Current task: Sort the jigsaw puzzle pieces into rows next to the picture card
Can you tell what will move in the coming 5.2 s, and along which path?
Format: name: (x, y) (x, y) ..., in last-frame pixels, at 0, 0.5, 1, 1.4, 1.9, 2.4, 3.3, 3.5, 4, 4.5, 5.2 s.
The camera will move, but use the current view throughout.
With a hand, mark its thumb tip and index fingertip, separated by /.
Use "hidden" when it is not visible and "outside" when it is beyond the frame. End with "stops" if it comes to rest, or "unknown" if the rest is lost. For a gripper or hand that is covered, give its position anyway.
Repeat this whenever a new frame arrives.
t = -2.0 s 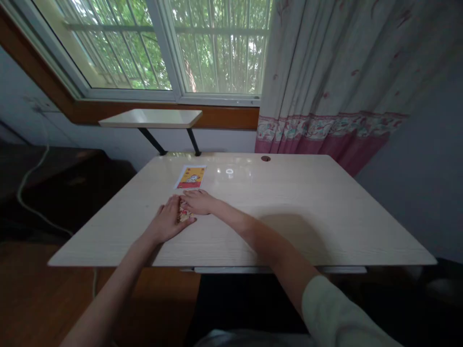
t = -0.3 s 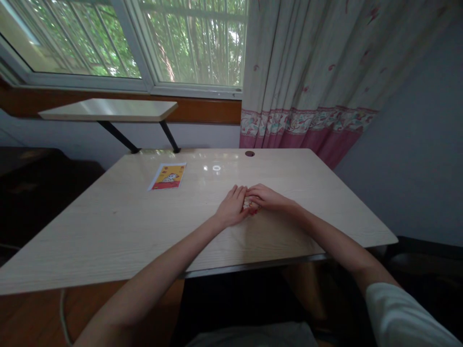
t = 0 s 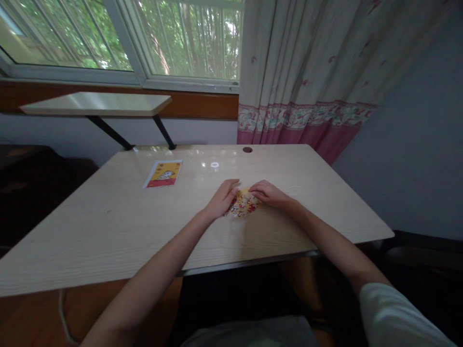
picture card: (163, 173) (163, 173) (163, 173) (163, 174) (207, 170) (216, 171) (219, 171) stops
left hand: (236, 189)/(239, 182) (224, 198)/(227, 188) (228, 198)/(234, 191) (179, 181)/(176, 179) (206, 186)/(208, 182) (214, 189)/(214, 184) (219, 191)/(219, 185) (220, 192)/(219, 185) (221, 191)/(222, 186) (232, 196)/(233, 196) (242, 197)/(244, 198)
right hand: (253, 194)/(248, 193) (257, 191)/(251, 186) (254, 194)/(250, 189) (254, 194)/(249, 189) (254, 193)/(250, 190) (254, 193)/(250, 190) (254, 194)/(250, 190) (254, 194)/(249, 190) (257, 189)/(251, 186) (255, 207)/(251, 196) (248, 197)/(248, 196)

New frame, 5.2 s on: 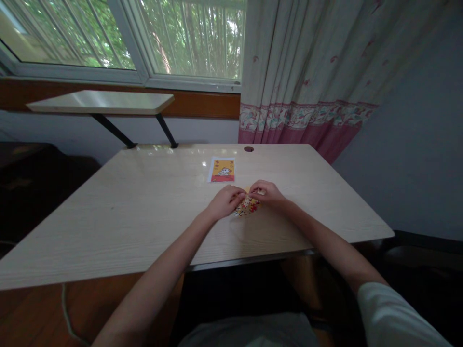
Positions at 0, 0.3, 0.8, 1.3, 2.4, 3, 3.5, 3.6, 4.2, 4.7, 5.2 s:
pile of jigsaw pieces: (244, 204) (244, 204) (244, 204) (244, 204) (244, 204) (244, 204) (244, 204) (244, 204) (239, 200) (228, 200) (232, 207)
red jigsaw piece: (247, 194) (245, 193) (245, 191) (245, 189) (245, 188) (260, 176) (263, 176) (266, 175) (268, 180) (267, 181) hidden
left hand: (245, 195)/(246, 196) (247, 194)/(246, 192) (245, 194)/(244, 193) (244, 193)/(244, 190) (242, 193)/(241, 189) (237, 191)/(236, 191) (241, 192)/(241, 193) (249, 195)/(250, 196) (262, 197)/(262, 196) (251, 197)/(251, 198) (239, 189)/(239, 190)
right hand: (250, 195)/(250, 194) (247, 196)/(246, 195) (248, 193)/(246, 189) (248, 190)/(248, 185) (247, 193)/(246, 189) (263, 180)/(262, 174) (266, 179)/(265, 174) (268, 180)/(266, 175) (270, 183)/(269, 181) (269, 182)/(267, 181) (254, 190)/(251, 188)

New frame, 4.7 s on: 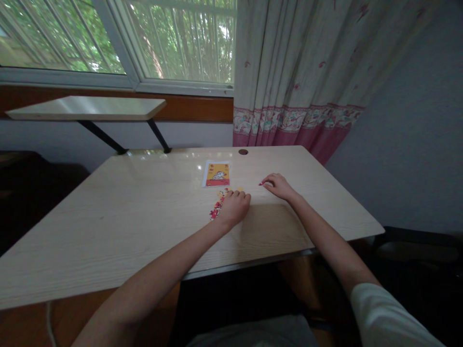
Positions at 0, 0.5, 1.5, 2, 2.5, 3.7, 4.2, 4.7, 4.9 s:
left hand: (246, 201)/(246, 201) (234, 193)/(234, 194) (230, 199)/(232, 193) (231, 200)/(233, 198) (230, 193)/(233, 194) (234, 188)/(232, 192) (231, 191)/(232, 183) stops
right hand: (264, 185)/(262, 184) (248, 193)/(246, 191) (240, 196)/(241, 194) (241, 196)/(241, 192) (240, 195)/(239, 192) (238, 191)/(236, 186) stops

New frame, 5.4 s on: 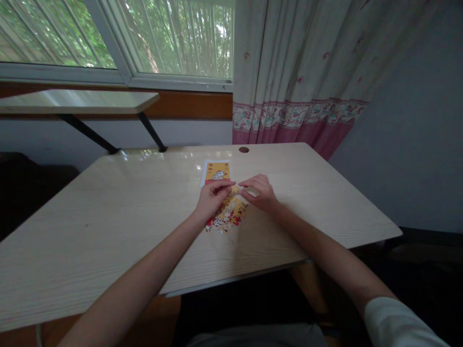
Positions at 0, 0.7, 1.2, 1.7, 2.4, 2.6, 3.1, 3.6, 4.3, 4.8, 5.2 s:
yellow jigsaw piece: (237, 188) (236, 188) (243, 179) (243, 165) stops
yellow jigsaw piece: hidden hidden hidden hidden hidden hidden hidden (233, 195) (232, 190) (233, 184) (234, 185)
left hand: (232, 189)/(234, 184) (234, 192)/(231, 190) (231, 186)/(229, 185) (217, 185)/(219, 184) (218, 188)/(217, 187) (218, 188)/(217, 187) (222, 191)/(223, 192) (230, 196)/(232, 198) (231, 189)/(231, 193) (230, 191)/(231, 184) (230, 190)/(231, 185)
right hand: (239, 192)/(240, 187) (237, 192)/(238, 184) (243, 183)/(245, 178) (244, 165)/(245, 164) (245, 164)/(245, 163) (246, 165)/(245, 163) (237, 191)/(236, 190) (235, 196)/(234, 196) (236, 194)/(235, 189) (237, 189)/(237, 184) (237, 190)/(237, 185)

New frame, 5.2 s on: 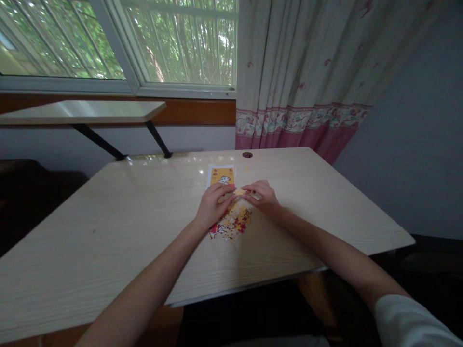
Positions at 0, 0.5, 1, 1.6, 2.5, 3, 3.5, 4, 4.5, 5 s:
yellow jigsaw piece: (239, 192) (240, 192) (255, 170) stops
yellow and red jigsaw piece: hidden hidden hidden hidden hidden (236, 199) (235, 195) (248, 181) (255, 171) (262, 169)
left hand: (235, 197)/(236, 191) (234, 197)/(236, 192) (229, 195)/(234, 188) (227, 197)/(233, 191) (228, 201)/(230, 201) (234, 201)/(234, 201) (233, 197)/(232, 199) (233, 195)/(233, 195) (227, 193)/(227, 195) (215, 194)/(216, 196)
right hand: (242, 196)/(242, 191) (242, 197)/(241, 191) (257, 169)/(258, 167) (257, 169)/(257, 166) (241, 203)/(237, 199) (240, 199)/(239, 199) (236, 203)/(234, 195) (248, 185)/(246, 178) (254, 175)/(253, 168) (262, 169)/(263, 167)

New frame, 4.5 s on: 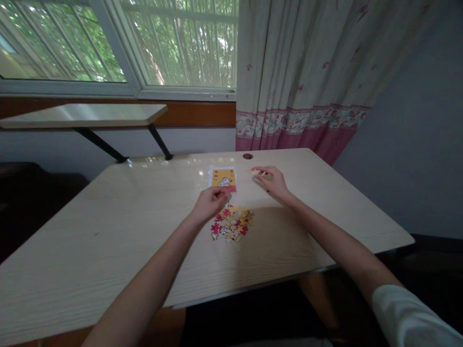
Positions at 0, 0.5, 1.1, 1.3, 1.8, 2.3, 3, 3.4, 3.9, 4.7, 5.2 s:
yellow jigsaw piece: hidden (220, 205) (220, 205) (220, 205) (220, 205) (220, 205) (243, 200) (242, 196) (245, 195) (264, 177) (267, 169)
left hand: (228, 195)/(228, 196) (216, 196)/(217, 198) (216, 196)/(218, 197) (216, 196)/(218, 198) (215, 201)/(217, 204) (219, 209)/(221, 204) (242, 199)/(237, 195) (244, 200)/(239, 196) (240, 195)/(239, 191) (222, 200)/(228, 198) (220, 203)/(226, 203)
right hand: (255, 176)/(254, 169) (262, 170)/(263, 168) (258, 174)/(254, 171) (258, 173)/(254, 171) (263, 169)/(261, 169) (260, 179)/(257, 178) (244, 204)/(246, 200) (245, 204)/(246, 197) (249, 199)/(248, 194) (266, 180)/(266, 174) (268, 169)/(269, 166)

